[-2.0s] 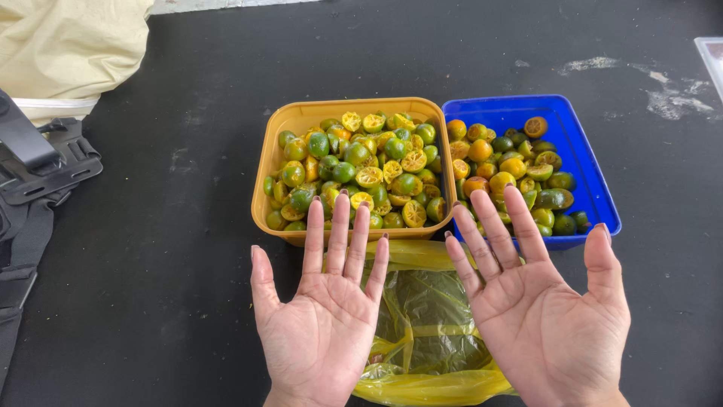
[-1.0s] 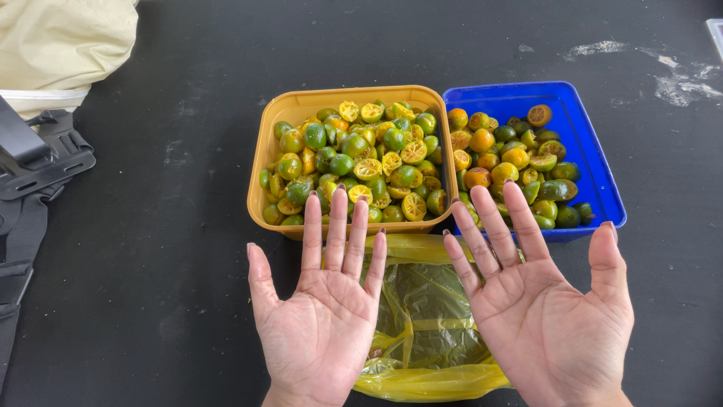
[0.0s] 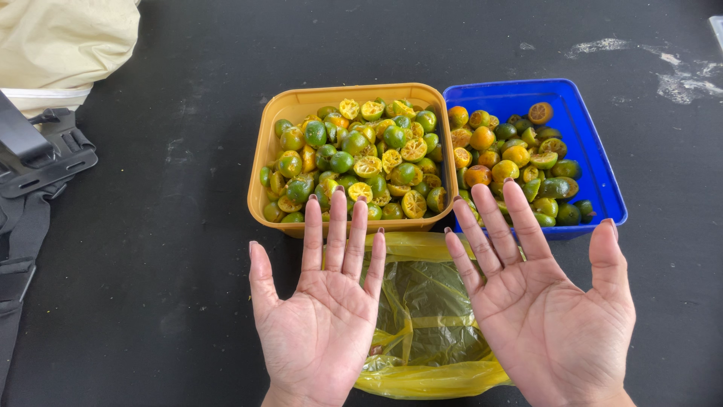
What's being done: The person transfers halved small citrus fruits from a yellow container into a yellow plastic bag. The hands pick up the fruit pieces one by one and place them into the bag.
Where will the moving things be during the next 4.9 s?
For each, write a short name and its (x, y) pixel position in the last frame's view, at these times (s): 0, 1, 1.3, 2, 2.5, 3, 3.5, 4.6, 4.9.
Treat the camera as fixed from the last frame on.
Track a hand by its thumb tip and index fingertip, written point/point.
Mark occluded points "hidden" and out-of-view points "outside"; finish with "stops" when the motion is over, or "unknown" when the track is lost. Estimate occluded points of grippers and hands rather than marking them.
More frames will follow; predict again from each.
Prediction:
yellow plastic bag: (426, 317) (418, 312) (412, 306) (419, 318) (419, 318) (419, 318) (419, 318) (412, 318) (410, 310)
yellow-fleshed citrus half: (360, 192) (360, 192) (360, 192) (360, 192) (366, 194) (372, 185) (426, 218) (414, 308) (419, 304)
left hand: (251, 246)/(315, 199) (424, 336)/(418, 288) (437, 306)/(411, 256) (371, 207)/(342, 178) (371, 211)/(346, 198) (377, 194)/(356, 186) (422, 237)/(421, 208) (381, 322)/(365, 306) (382, 322)/(362, 291)
right hand: (616, 219)/(504, 181) (494, 244)/(486, 215) (508, 221)/(501, 195) (497, 230)/(494, 199) (488, 233)/(487, 206) (476, 228)/(475, 196) (453, 227)/(448, 195) (424, 314)/(413, 291) (430, 311)/(419, 288)

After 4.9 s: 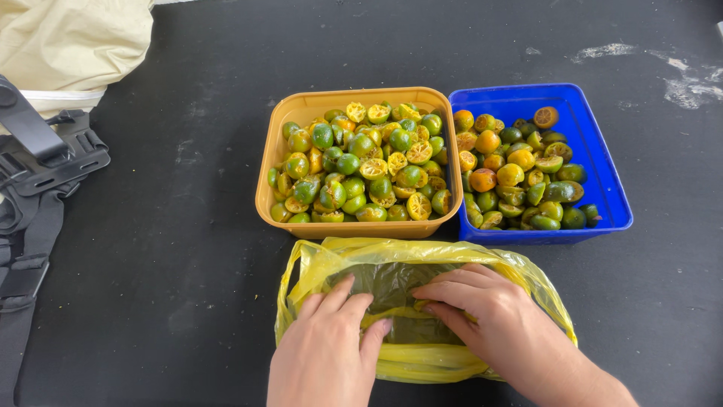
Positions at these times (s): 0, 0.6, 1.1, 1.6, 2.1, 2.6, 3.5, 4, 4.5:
yellow-fleshed citrus half: (421, 305) (421, 290) stops
yellow-fleshed citrus half: (373, 168) (373, 168) (373, 168) (369, 172) (374, 179) (377, 237) (403, 309) (399, 305) (396, 307)
left hand: (385, 323)/(365, 292) (390, 301)/(382, 274) (375, 287)/(368, 270) (378, 278)/(372, 259) (377, 258)/(380, 248) (362, 245)/(370, 224) (406, 312)/(402, 293) (406, 307)/(397, 269) (377, 281)/(367, 265)
right hand: (432, 313)/(421, 290) (439, 307)/(428, 282) (402, 191)/(402, 158) (375, 193)/(371, 163) (371, 197)/(368, 165) (383, 255)/(374, 189) (501, 242)/(505, 217) (466, 200)/(465, 167) (409, 166)/(401, 127)

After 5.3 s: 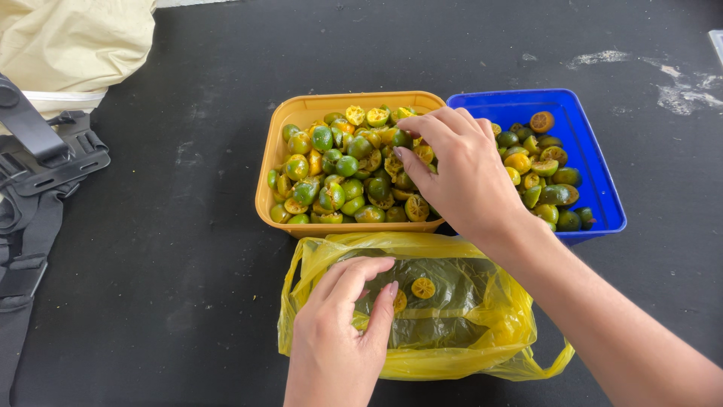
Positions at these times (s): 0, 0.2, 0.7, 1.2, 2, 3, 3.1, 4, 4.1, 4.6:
green citrus half: (402, 139) (412, 146) (410, 242) (396, 271) (394, 281) (406, 267) stops
yellow-fleshed citrus half: (423, 154) (423, 154) (423, 154) (423, 154) (423, 154) (417, 155) (414, 157) (433, 233) (429, 255) (424, 279)
left hand: (390, 287)/(386, 260) (392, 282)/(387, 256) (376, 247)/(395, 229) (408, 281)/(398, 246) (397, 291)/(391, 258) (359, 258)/(348, 234) (362, 263)/(351, 237) (366, 263)/(368, 239) (373, 255)/(376, 231) (370, 258)/(373, 235)
right hand: (403, 154)/(404, 126) (416, 160)/(420, 131) (421, 267)/(427, 205) (446, 272)/(454, 218) (494, 234)/(497, 208) (425, 168)/(412, 147) (425, 169)/(410, 149) (446, 252)/(430, 224) (441, 272)/(432, 250) (437, 306)/(433, 282)

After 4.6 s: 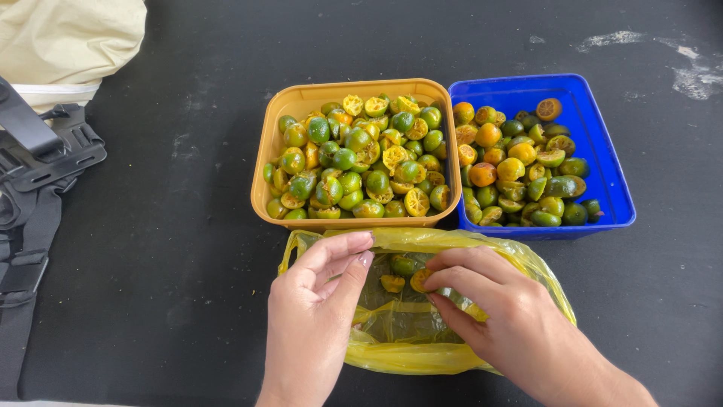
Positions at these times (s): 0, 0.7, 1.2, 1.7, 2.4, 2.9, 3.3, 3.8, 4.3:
yellow-fleshed citrus half: (423, 280) (429, 303) (433, 315) stops
yellow-fleshed citrus half: (291, 199) (291, 199) hidden hidden (300, 206) (317, 205) (354, 193) (424, 284) (421, 289)
left hand: (366, 259)/(370, 234) (360, 254)/(364, 231) (335, 218)/(326, 199) (342, 208)/(317, 183) (335, 208)/(321, 195) (314, 206)/(305, 204) (335, 204)/(346, 194) (408, 282)/(420, 279) (403, 289)/(415, 290)
right hand: (436, 307)/(432, 283) (438, 326)/(426, 285) (464, 287)/(452, 262) (487, 257)/(476, 228) (487, 257)/(478, 223) (488, 260)/(476, 227) (479, 237)/(466, 201) (461, 276)/(447, 260) (455, 276)/(443, 270)

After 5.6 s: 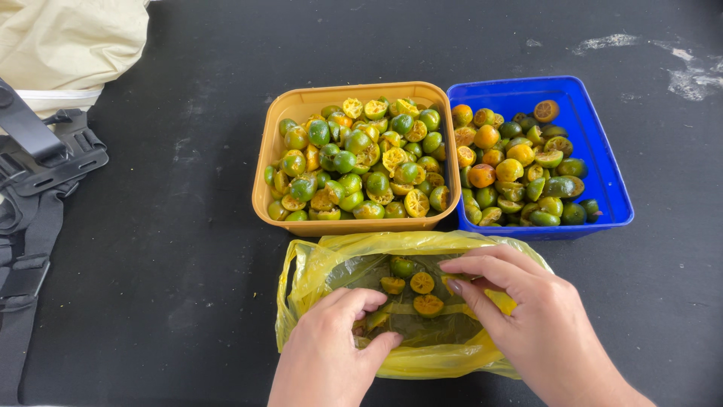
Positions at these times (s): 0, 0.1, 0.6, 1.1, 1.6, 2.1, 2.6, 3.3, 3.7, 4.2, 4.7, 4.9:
yellow plastic bag: (407, 305) (407, 309) (408, 316) stops
yellow-green citrus half: (332, 192) (332, 192) (332, 192) (332, 192) (326, 197) (325, 201) (390, 210) (467, 274) (477, 292) (474, 295) (483, 287) (483, 292)
left hand: (396, 343)/(378, 300) (400, 346)/(383, 300) (402, 335)/(386, 297) (333, 197)/(317, 184) (351, 198)/(332, 167) (344, 204)/(332, 171) (409, 226)/(373, 165) (482, 290)/(448, 227) (340, 202)/(337, 189) (317, 203)/(284, 190) (315, 195)/(290, 184) (314, 192)/(289, 179)
right hand: (464, 290)/(456, 267) (460, 294)/(450, 267) (473, 325)/(461, 275) (494, 292)/(491, 252) (495, 292)/(490, 251) (493, 290)/(487, 250) (501, 264)/(504, 213) (471, 310)/(483, 257) (474, 312)/(480, 273) (471, 316)/(472, 279) (473, 313)/(474, 264) (472, 312)/(474, 264)

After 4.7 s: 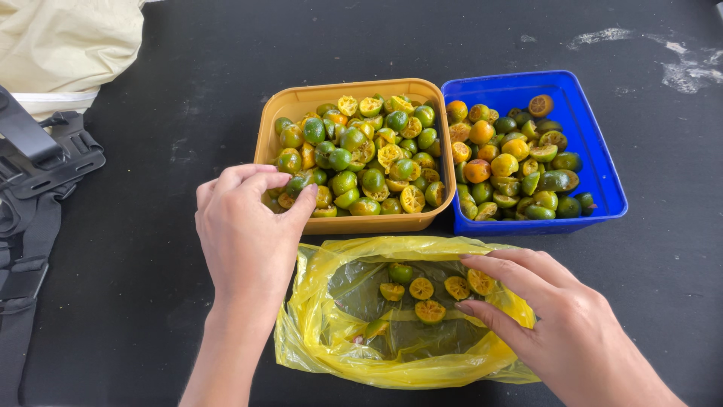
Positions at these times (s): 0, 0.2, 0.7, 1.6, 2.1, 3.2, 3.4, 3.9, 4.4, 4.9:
dark green citrus half: (300, 183) (299, 181) (410, 262) (449, 300) (448, 299) hidden hidden hidden hidden (450, 300)
green-orange citrus half: (288, 161) (288, 161) (288, 161) (288, 161) (289, 162) (445, 280) (444, 283) (435, 307) (420, 318) (407, 329)
left hand: (312, 192)/(287, 181) (310, 189)/(285, 176) (417, 285)/(402, 246) (305, 181)/(285, 158) (304, 169)/(284, 161) (462, 301)/(431, 272) (462, 294)/(437, 267) (307, 202)/(305, 190) (274, 188)/(274, 174) (301, 168)/(296, 150)
right hand: (471, 308)/(471, 259) (470, 307)/(471, 258) (464, 310)/(474, 243) (455, 324)/(453, 288) (457, 328)/(450, 286) (454, 309)/(452, 246) (457, 310)/(453, 258) (437, 328)/(437, 283) (418, 356)/(396, 313) (514, 259)/(528, 201)

